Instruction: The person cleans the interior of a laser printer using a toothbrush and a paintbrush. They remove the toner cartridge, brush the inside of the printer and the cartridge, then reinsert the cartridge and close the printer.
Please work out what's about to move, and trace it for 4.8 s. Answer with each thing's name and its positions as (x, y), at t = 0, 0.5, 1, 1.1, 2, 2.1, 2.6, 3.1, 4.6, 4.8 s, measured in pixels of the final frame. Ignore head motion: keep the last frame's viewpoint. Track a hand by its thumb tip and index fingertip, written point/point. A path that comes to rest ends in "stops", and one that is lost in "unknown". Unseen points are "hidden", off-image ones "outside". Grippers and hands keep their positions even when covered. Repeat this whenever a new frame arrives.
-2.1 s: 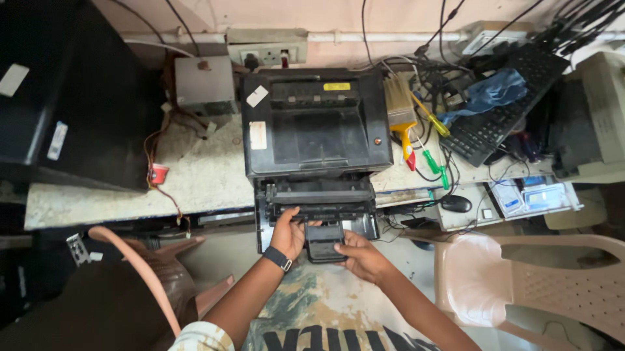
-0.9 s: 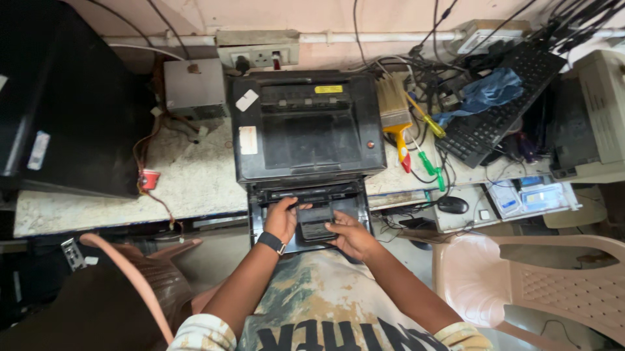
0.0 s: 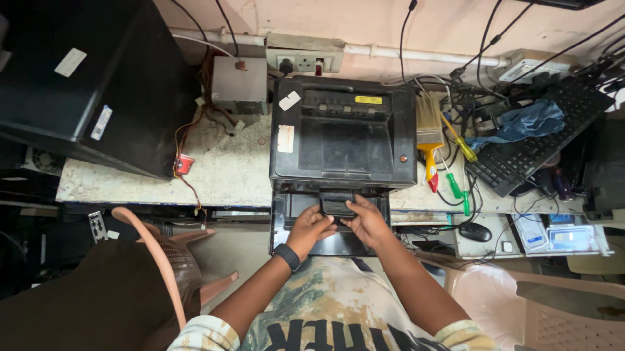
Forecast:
black printer front cover: (330, 241) (330, 241) (330, 241) (330, 241) (330, 241) (330, 241) (327, 238) (336, 219) (337, 190) (337, 190)
left hand: (330, 218)/(329, 206) (329, 207)/(329, 194) (328, 195)/(328, 187) (328, 195)/(328, 186) (330, 188)/(324, 188) (319, 191)/(313, 187) (277, 237)/(272, 231) (275, 225)/(278, 219) (278, 191)/(264, 170) (279, 191)/(264, 170)
right hand: (348, 202)/(343, 196) (354, 202)/(347, 196) (355, 189)/(346, 184) (354, 190)/(345, 186) (348, 181)/(342, 182) (350, 182)/(345, 181) (363, 190)/(359, 189) (405, 221)/(407, 216) (385, 211)/(418, 188) (385, 205)/(417, 187)

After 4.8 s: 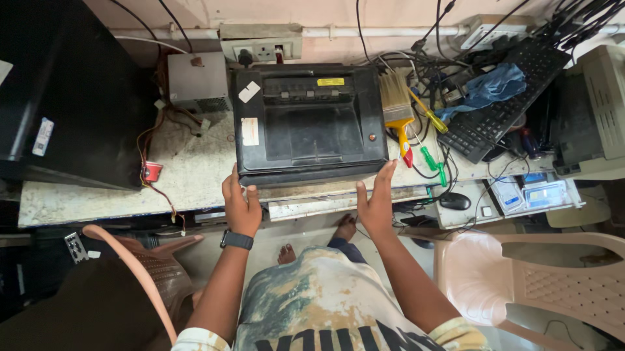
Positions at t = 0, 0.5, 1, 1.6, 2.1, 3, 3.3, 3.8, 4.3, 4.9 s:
black printer front cover: (312, 175) (314, 178) (315, 193) (310, 197) (311, 185) (312, 175) (313, 174) stops
left hand: (253, 184)/(236, 165) (254, 185)/(238, 169) (259, 207)/(241, 187) (260, 211)/(242, 189) (258, 196)/(237, 175) (258, 185)/(237, 159) (259, 182)/(238, 158) (260, 180)/(236, 163) (272, 184)/(234, 156) (270, 177)/(236, 154)
right hand: (360, 183)/(388, 161) (364, 181)/(389, 161) (370, 201)/(392, 180) (328, 183)/(333, 176) (323, 178)/(331, 178) (330, 186)/(337, 171) (345, 170)/(363, 166) (367, 170)/(385, 149) (376, 175)/(387, 157) (374, 171)/(382, 157)

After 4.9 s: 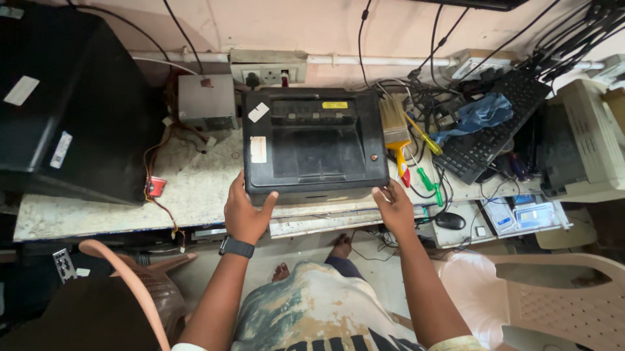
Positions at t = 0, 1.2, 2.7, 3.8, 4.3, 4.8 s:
black laser printer: (314, 143) (318, 139) (311, 127) stops
yellow-handled paintbrush: (395, 138) (395, 138) (419, 122) (361, 123) (397, 125) (390, 113)
left hand: (275, 195)/(243, 171) (304, 190)/(290, 169) (267, 148)/(247, 129) (256, 167)/(234, 155) (241, 162)/(233, 155) (268, 77)/(272, 79)
right hand: (375, 191)/(382, 178) (374, 162)/(385, 148) (443, 162)/(450, 151) (386, 163)/(396, 151) (387, 156)/(403, 147) (375, 145)/(401, 144)

